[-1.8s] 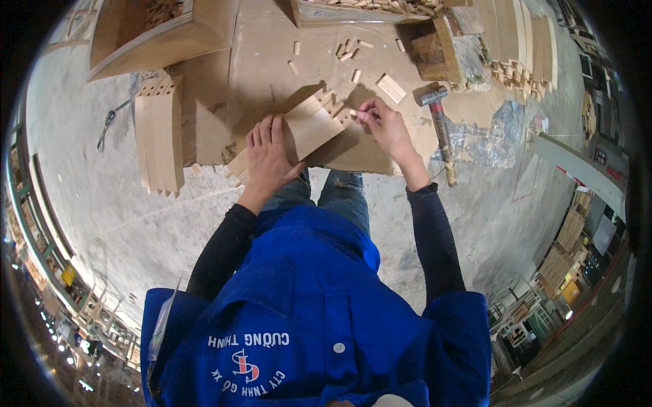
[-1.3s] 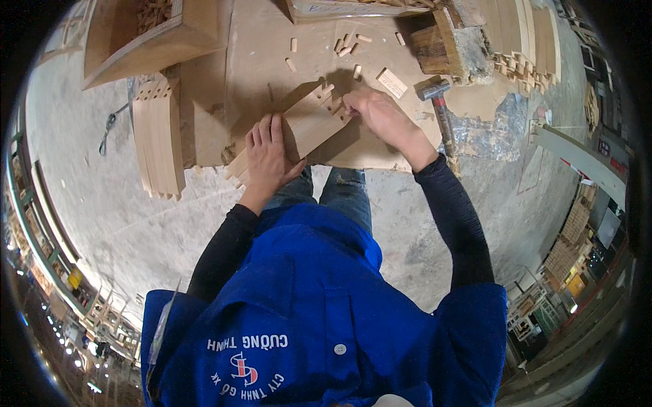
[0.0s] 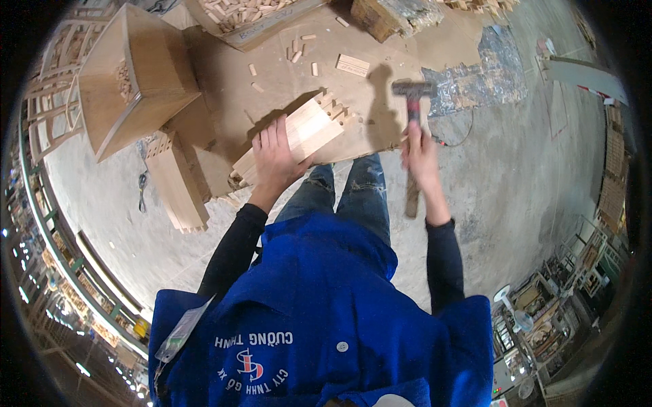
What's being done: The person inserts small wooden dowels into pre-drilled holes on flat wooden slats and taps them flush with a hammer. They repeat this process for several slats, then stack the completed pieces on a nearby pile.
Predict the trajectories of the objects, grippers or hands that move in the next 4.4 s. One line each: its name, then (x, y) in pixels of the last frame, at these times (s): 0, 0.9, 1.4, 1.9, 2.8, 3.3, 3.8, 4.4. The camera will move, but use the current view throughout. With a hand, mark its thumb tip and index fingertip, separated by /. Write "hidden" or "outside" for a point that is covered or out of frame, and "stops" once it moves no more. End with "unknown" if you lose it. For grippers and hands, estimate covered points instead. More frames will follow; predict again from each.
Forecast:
hammer with red-banded wooden handle: (414, 132) (460, 115) (401, 107) (359, 125) (375, 148) (397, 100) stops
left hand: (312, 153)/(283, 115) (312, 150)/(281, 115) (315, 150)/(283, 113) (317, 149)/(282, 113) (313, 149)/(281, 115) (315, 158)/(283, 117) (319, 163)/(291, 127) (324, 165)/(297, 127)
right hand: (409, 123)/(405, 132) (428, 116)/(415, 120) (393, 101)/(389, 110) (359, 109)/(368, 118) (381, 139)/(387, 147) (393, 86)/(403, 62) outside (295, 1)/outside

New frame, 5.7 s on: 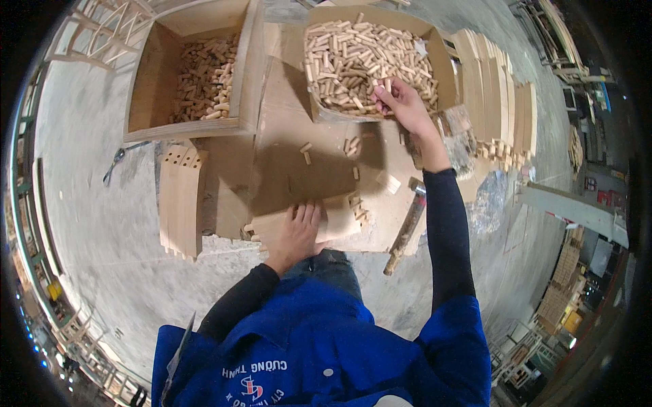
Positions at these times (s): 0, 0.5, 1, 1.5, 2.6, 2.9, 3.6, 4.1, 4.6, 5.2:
handful of small wooden dowels: (385, 86) (375, 213) (372, 213) (363, 215) (373, 191) (375, 191) (366, 198) (358, 197) (358, 183) (356, 189)
left hand: (324, 242)/(316, 203) (320, 234)/(314, 193) (323, 231)/(316, 192) (320, 230)/(315, 193) (323, 225)/(316, 190) (326, 225)/(316, 190) (323, 229)/(317, 191) (322, 232)/(315, 191) (320, 225)/(315, 190) (322, 230)/(316, 191)
right hand: (377, 90)/(375, 89) (368, 218)/(372, 211) (369, 218)/(373, 209) (374, 216)/(365, 206) (369, 199)/(370, 187) (367, 197)/(368, 189) (368, 200)/(367, 196) (367, 205)/(359, 195) (361, 190)/(362, 182) (360, 193)/(363, 188)

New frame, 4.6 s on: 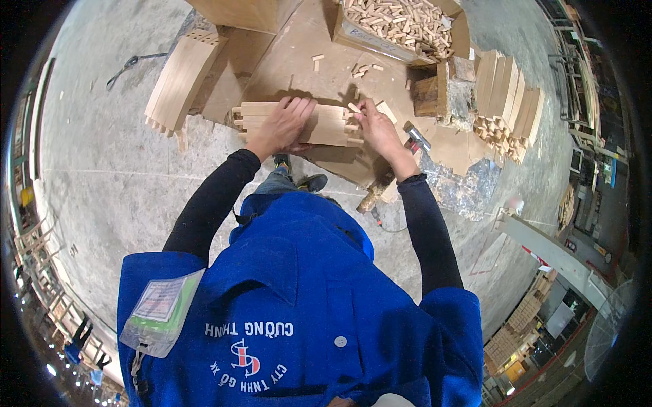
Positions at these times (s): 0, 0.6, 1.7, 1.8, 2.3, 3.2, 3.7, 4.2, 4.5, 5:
hammer with red-banded wooden handle: (409, 154) (409, 154) (402, 162) (398, 162) (372, 190) (363, 177) (357, 164) (359, 161) (451, 181) (419, 165)
right hand: (355, 114)/(359, 108) (354, 118)/(358, 114) (391, 151)/(404, 152) (388, 163)/(403, 166) (375, 187)/(357, 195) (376, 180)/(370, 184) (361, 165)/(358, 171) (356, 157)/(353, 165) (429, 166)/(407, 166) (401, 153)/(389, 157)

